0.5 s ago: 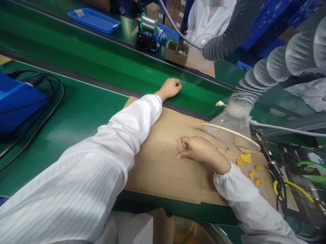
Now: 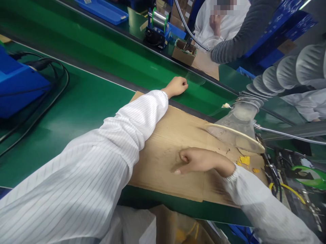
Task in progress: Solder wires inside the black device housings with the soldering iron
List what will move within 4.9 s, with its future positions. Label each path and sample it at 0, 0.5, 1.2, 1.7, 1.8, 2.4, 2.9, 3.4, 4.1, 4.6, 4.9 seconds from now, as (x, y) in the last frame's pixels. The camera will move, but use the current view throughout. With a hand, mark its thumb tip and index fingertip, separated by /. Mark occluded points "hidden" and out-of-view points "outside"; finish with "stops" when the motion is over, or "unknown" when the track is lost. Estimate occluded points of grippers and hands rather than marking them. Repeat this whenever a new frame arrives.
right hand: (177, 179)/(190, 164) (192, 143)/(202, 148) (189, 137)/(195, 145) (183, 147)/(194, 150) (181, 146)/(193, 151) (180, 141)/(197, 153) (190, 132)/(204, 145) (176, 137)/(192, 149) (177, 130)/(195, 141) (169, 145)/(181, 152) (201, 135)/(214, 137)

